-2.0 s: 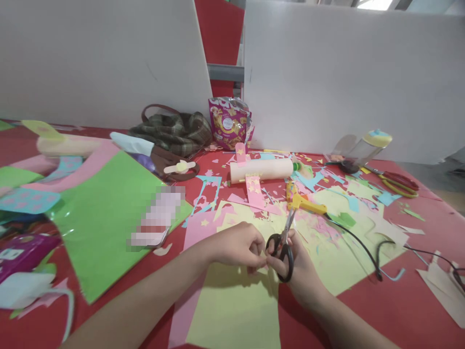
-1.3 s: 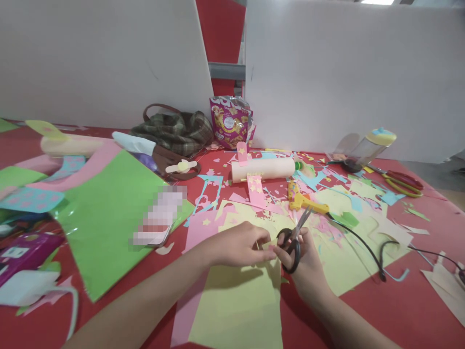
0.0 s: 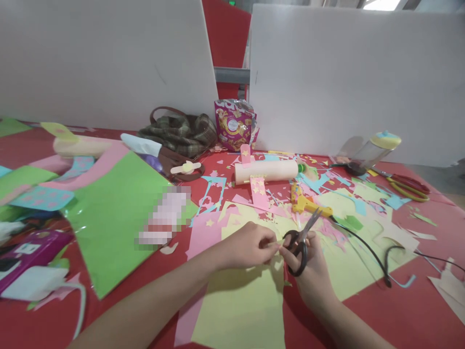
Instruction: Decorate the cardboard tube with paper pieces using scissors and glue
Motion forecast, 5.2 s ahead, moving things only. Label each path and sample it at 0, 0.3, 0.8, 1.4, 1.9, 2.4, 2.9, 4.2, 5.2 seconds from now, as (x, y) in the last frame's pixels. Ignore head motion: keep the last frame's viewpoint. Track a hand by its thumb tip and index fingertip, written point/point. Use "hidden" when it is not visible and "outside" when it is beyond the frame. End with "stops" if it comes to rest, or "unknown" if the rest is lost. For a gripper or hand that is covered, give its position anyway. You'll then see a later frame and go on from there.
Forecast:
black-handled scissors: (300, 241) (288, 248) (282, 260) (281, 260) (280, 260) (279, 260) (278, 260) (271, 264) (271, 262)
small yellow paper piece: (279, 243) (267, 217) (267, 215) (269, 226) (269, 227) (267, 226) (265, 226) (258, 229) (259, 228)
left hand: (280, 248)/(271, 261) (270, 222)/(262, 239) (267, 220)/(260, 236) (267, 232)/(258, 248) (266, 231)/(256, 248) (265, 232)/(254, 249) (264, 233)/(252, 249) (256, 233)/(246, 243) (261, 236)/(249, 244)
right hand: (283, 246)/(296, 245) (282, 257)/(287, 253) (297, 291)/(278, 260) (299, 290)/(276, 266) (298, 294)/(276, 267) (300, 294)/(276, 269) (290, 287)/(276, 268) (284, 289)/(275, 268) (286, 285)/(277, 268)

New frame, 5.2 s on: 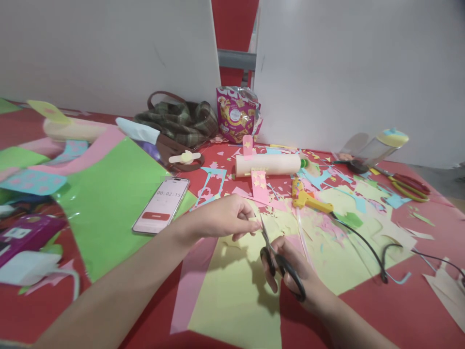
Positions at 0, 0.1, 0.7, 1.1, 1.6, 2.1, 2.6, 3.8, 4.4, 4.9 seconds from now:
black-handled scissors: (272, 255) (272, 255) (271, 255) (272, 255) (275, 253) (278, 249) (280, 248) stops
small yellow paper piece: (260, 221) (260, 221) (257, 220) (260, 221) (263, 223) (268, 219) (271, 220) (275, 219) stops
left hand: (262, 228)/(250, 236) (261, 228)/(248, 237) (256, 227)/(242, 236) (261, 227)/(250, 237) (266, 227)/(250, 239) (270, 222)/(262, 235) (274, 224)/(266, 236) (276, 219)/(264, 236) stops
right hand: (286, 278)/(277, 262) (284, 279)/(276, 262) (280, 274)/(276, 260) (284, 280)/(276, 261) (293, 273)/(278, 260) (297, 270)/(280, 260) (300, 268)/(280, 259) (294, 261)/(282, 258) (289, 262)/(283, 256) (285, 259)/(283, 254)

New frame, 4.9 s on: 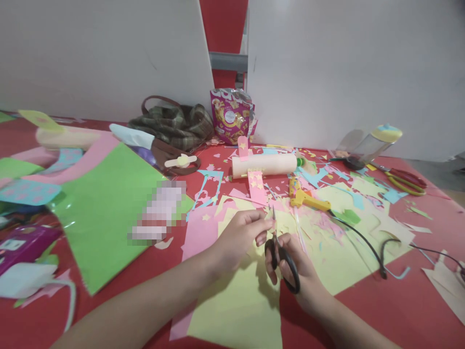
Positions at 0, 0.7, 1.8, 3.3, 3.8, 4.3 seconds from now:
black-handled scissors: (277, 247) (275, 247) (293, 236) (287, 237) (273, 252) (274, 247)
small yellow paper piece: (272, 217) (271, 218) (271, 248) (269, 235) (258, 205) (265, 213)
left hand: (275, 220)/(263, 236) (274, 221)/(264, 236) (273, 256)/(259, 257) (268, 230)/(254, 240) (258, 208)/(249, 221) (263, 217)/(250, 229)
right hand: (281, 260)/(280, 255) (278, 261)/(280, 254) (276, 248)/(290, 233) (273, 249)/(286, 235) (285, 272)/(272, 249) (288, 268)/(275, 249)

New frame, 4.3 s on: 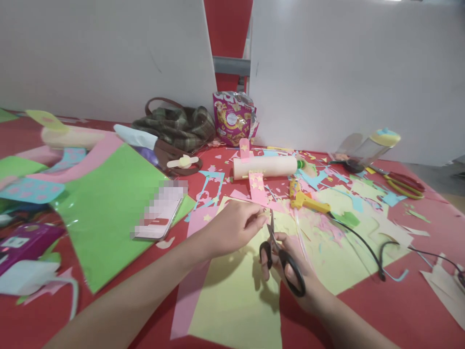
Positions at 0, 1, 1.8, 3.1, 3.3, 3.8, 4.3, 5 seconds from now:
left hand: (264, 217)/(252, 229) (263, 218)/(253, 233) (263, 218)/(250, 233) (268, 218)/(261, 233) (270, 217)/(262, 233) (274, 221)/(264, 239) stops
right hand: (288, 268)/(276, 249) (289, 269)/(273, 251) (282, 265)/(273, 250) (286, 262)/(276, 250) (286, 259)/(277, 247) (284, 260)/(275, 248) (282, 260)/(274, 249) (278, 258)/(278, 239)

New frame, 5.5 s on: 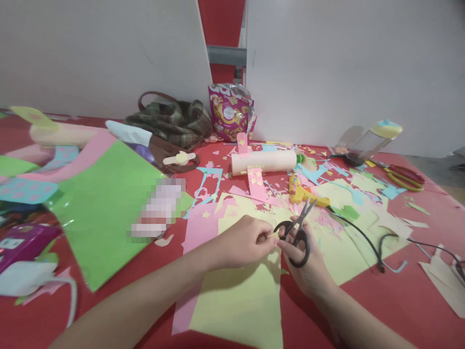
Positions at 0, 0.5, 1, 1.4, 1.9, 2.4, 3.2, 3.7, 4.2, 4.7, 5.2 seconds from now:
black-handled scissors: (297, 230) (292, 234) (297, 230) (297, 230) (296, 230) (276, 239) (272, 244) (272, 243) (274, 243) (273, 242) (271, 247)
small yellow paper piece: (276, 236) (274, 244) (275, 238) (277, 237) (278, 238) (257, 200) (262, 209) (263, 211) (265, 211) (264, 211) (262, 214)
left hand: (273, 239)/(262, 251) (269, 246)/(260, 258) (268, 231)/(265, 243) (272, 239)/(264, 250) (277, 239)/(265, 251) (256, 206)/(249, 217) (261, 213)/(252, 226) (263, 215)/(251, 226) (265, 215)/(253, 227) (266, 215)/(253, 227) (261, 218)/(250, 229)
right hand: (279, 241)/(293, 223) (273, 248)/(285, 227) (278, 240)/(293, 222) (278, 241)/(293, 224) (277, 240)/(291, 224) (271, 246)/(273, 234) (279, 254)/(269, 242) (280, 255)/(270, 244) (284, 256)/(271, 244) (283, 259)/(270, 246) (280, 259)/(270, 249)

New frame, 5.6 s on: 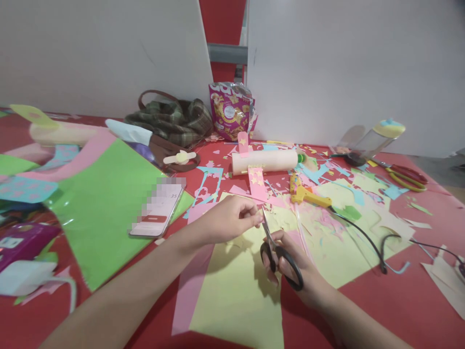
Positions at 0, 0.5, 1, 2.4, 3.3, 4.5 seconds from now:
black-handled scissors: (272, 247) (273, 247) (276, 243) (276, 244) (275, 243) (291, 236)
small yellow paper piece: (263, 213) (264, 215) (268, 214) (271, 214) (269, 214) (273, 244)
left hand: (263, 218)/(251, 228) (266, 219)/(254, 230) (272, 217)/(263, 231) (274, 219)/(268, 234) (272, 218)/(267, 232) (276, 250)/(259, 257)
right hand: (283, 260)/(272, 249) (282, 260)/(271, 248) (283, 256)/(274, 244) (280, 255)/(273, 243) (276, 253)/(273, 243) (275, 246)/(285, 229)

